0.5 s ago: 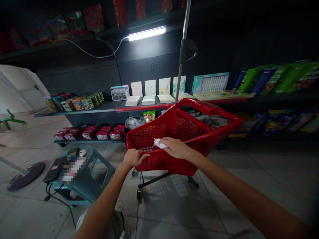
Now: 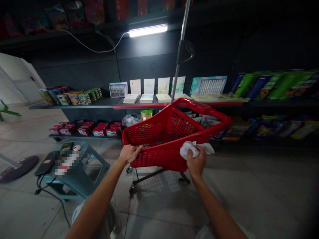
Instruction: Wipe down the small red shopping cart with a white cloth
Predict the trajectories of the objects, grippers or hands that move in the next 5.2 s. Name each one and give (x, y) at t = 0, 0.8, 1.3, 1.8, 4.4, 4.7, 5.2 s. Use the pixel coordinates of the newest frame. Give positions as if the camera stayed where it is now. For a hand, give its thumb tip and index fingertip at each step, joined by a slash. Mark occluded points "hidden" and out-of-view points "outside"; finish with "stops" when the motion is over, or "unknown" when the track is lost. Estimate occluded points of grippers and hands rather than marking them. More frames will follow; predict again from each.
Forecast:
white cloth: (193, 149) (149, 156) (145, 163) (141, 169) hidden (220, 131) (202, 140)
left hand: (142, 147)/(136, 157) (145, 146)/(139, 154) (144, 146)/(142, 151) (144, 147)/(141, 154) (139, 147)/(136, 155) (138, 148)/(135, 155) (135, 145)/(132, 154)
right hand: (188, 151)/(191, 147) (153, 163)/(147, 159) unknown

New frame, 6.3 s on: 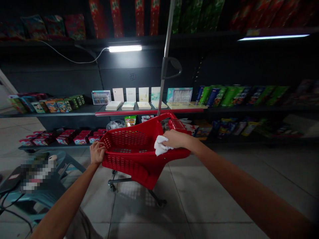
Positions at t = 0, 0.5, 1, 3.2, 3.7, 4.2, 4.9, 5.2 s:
small red shopping cart: (141, 151) (133, 148) (127, 146) hidden (128, 149) (129, 149) (129, 150) (126, 148)
white cloth: (161, 145) (149, 143) (149, 134) (131, 152) (157, 141) (154, 134) (134, 136) (146, 131)
left hand: (104, 149)/(105, 152) (134, 144)/(135, 148) (139, 147)/(135, 156) unknown
right hand: (164, 143)/(166, 144) (152, 143)/(152, 142) (150, 130)/(148, 129) (137, 169)/(135, 165) (167, 144)/(160, 137) (161, 137)/(156, 132) (138, 141)/(141, 137) (152, 131)/(153, 131)

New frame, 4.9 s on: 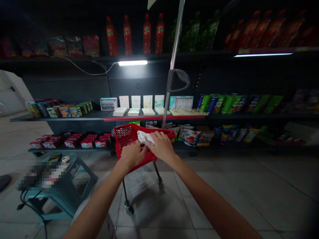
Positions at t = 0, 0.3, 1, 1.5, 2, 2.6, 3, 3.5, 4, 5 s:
small red shopping cart: (142, 149) (139, 148) (135, 151) (134, 152) (133, 151) (136, 151) (135, 152) (135, 151) (137, 148) (138, 145)
white cloth: (146, 137) (155, 133) (165, 120) (161, 142) (144, 148) (131, 150) (159, 149) (154, 150) (123, 151) (164, 152)
left hand: (146, 146)/(139, 148) (145, 148)/(135, 150) (120, 147)/(113, 153) (108, 140)/(108, 146) (121, 137)/(123, 138) (124, 139)/(121, 144) (121, 147)/(112, 151) (117, 140)/(109, 144) (112, 136)/(106, 139) (122, 140)/(112, 145)
right hand: (149, 141)/(151, 138) (161, 133)/(161, 133) (163, 123)/(164, 117) (157, 145)/(157, 140) (143, 152)/(138, 149) (136, 154)/(128, 147) (164, 152)/(159, 148) (155, 152)/(157, 147) (124, 147)/(122, 144) (162, 150)/(167, 145)

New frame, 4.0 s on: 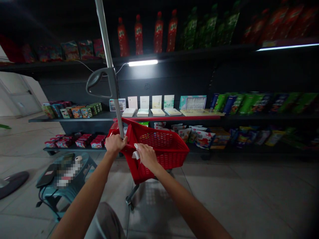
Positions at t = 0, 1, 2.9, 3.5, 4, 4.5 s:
white cloth: (137, 153) (179, 155) (174, 157) (134, 155) (154, 175) (147, 153)
left hand: (126, 137)/(119, 140) (135, 141)/(125, 146) (139, 140)/(129, 144) (138, 140)/(128, 143) stops
right hand: (138, 148)/(136, 145) (176, 153)/(181, 147) (172, 157)/(178, 155) (134, 159)/(135, 153) (156, 172)/(156, 168) (150, 157)/(148, 152)

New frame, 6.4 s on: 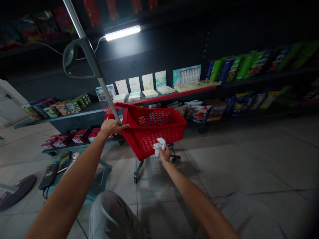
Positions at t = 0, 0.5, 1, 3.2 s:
small red shopping cart: (150, 129) (149, 130) (143, 132) (145, 137)
white cloth: (159, 146) (177, 137) (200, 126) (150, 156)
left hand: (128, 126)/(120, 129) (124, 125)/(116, 129) (111, 124)/(101, 120) (131, 139)/(127, 132)

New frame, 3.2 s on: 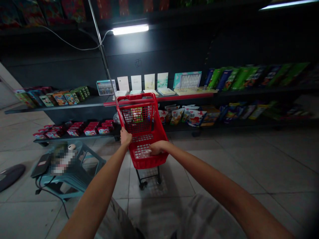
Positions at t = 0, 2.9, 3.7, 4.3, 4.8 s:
small red shopping cart: (143, 134) (142, 133) (141, 135) (142, 142) (141, 147)
white cloth: (147, 153) (150, 171) (166, 146) (157, 132) (156, 140)
left hand: (130, 134)/(126, 128) (130, 136)/(124, 128) (129, 138)/(124, 130) (126, 139)/(125, 134) (123, 132)/(121, 130)
right hand: (148, 154)/(149, 152) (149, 171)/(154, 165) (167, 146)/(164, 143) (158, 137)/(156, 127) (158, 145)/(155, 135)

